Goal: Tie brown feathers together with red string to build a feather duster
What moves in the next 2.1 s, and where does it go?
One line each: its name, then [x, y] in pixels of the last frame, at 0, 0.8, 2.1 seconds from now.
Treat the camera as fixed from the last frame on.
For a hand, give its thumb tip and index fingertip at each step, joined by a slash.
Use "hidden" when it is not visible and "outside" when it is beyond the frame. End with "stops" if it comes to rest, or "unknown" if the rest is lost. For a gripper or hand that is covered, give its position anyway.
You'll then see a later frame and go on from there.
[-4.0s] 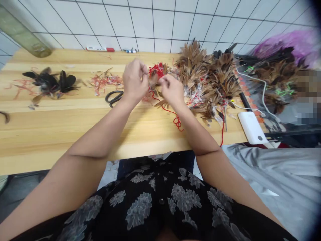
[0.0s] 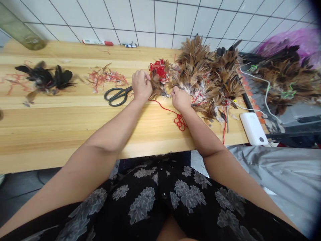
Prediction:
left hand: [150, 79]/[147, 80] [151, 87]/[152, 88] [151, 81]/[147, 85]

